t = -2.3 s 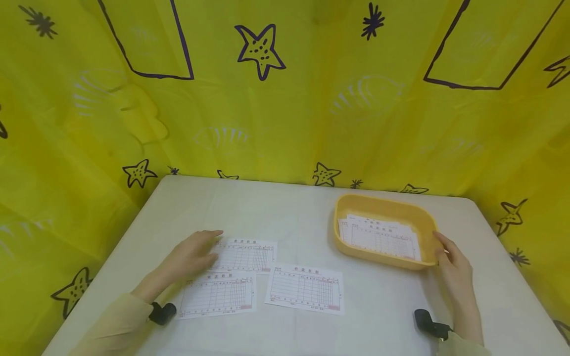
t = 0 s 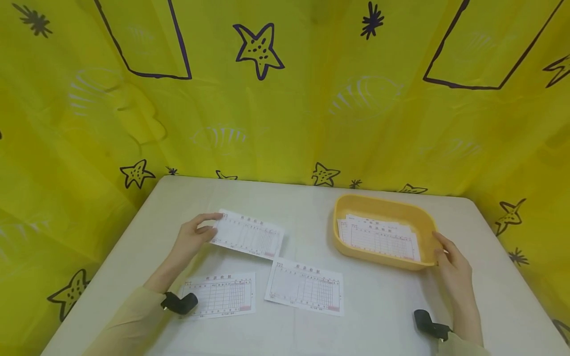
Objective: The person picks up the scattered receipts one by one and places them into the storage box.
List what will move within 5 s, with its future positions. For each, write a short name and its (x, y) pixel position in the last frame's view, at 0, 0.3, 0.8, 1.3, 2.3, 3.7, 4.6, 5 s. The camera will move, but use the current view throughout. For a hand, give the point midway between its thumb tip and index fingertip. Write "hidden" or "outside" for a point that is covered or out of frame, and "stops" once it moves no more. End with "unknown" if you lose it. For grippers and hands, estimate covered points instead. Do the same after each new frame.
white paper receipt: (248, 234) (252, 224) (274, 218) (305, 216) (364, 222) (378, 239) stops
left hand: (222, 224) (225, 218) (248, 215) (279, 213) (346, 205) (343, 211) (297, 231) (281, 251)

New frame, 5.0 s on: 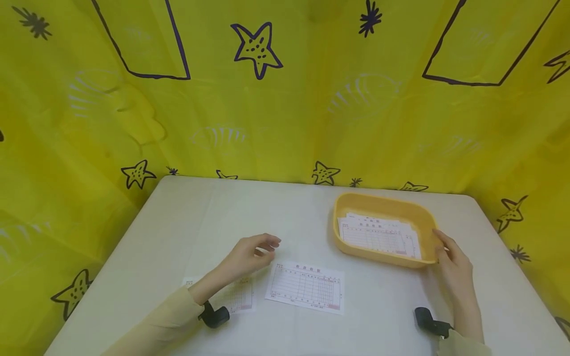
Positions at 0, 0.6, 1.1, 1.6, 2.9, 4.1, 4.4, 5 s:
white paper receipt: (305, 288) (305, 288) (306, 287) (308, 285) (311, 251) (339, 224) (351, 219) (380, 218)
left hand: (282, 250) (286, 272) (286, 273) (286, 273) (287, 244) (314, 221) (328, 214) (364, 208)

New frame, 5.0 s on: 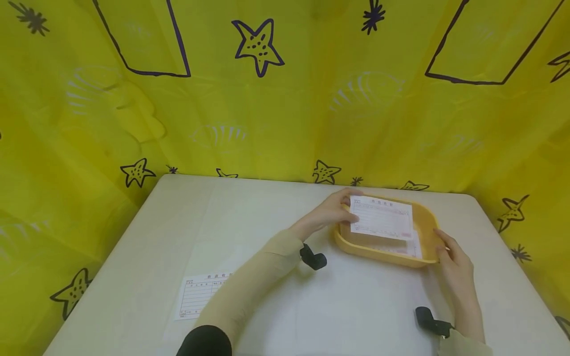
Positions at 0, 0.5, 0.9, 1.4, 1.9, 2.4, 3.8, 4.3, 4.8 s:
white paper receipt: (381, 218) (388, 223) (389, 229) (384, 232) stops
left hand: (365, 207) (375, 212) (374, 212) (372, 207) (367, 211) (351, 219) (258, 253) (220, 259) (192, 266)

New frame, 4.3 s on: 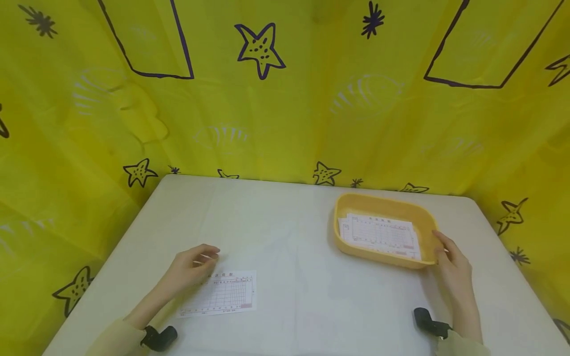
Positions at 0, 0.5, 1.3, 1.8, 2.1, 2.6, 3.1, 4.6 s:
white paper receipt: (218, 294) (218, 294) (218, 294) (213, 294) (214, 288) (225, 278) (244, 262) (326, 221)
left hand: (221, 258) (193, 265) (197, 284) (197, 284) (195, 278) (202, 258) (218, 247) (298, 210)

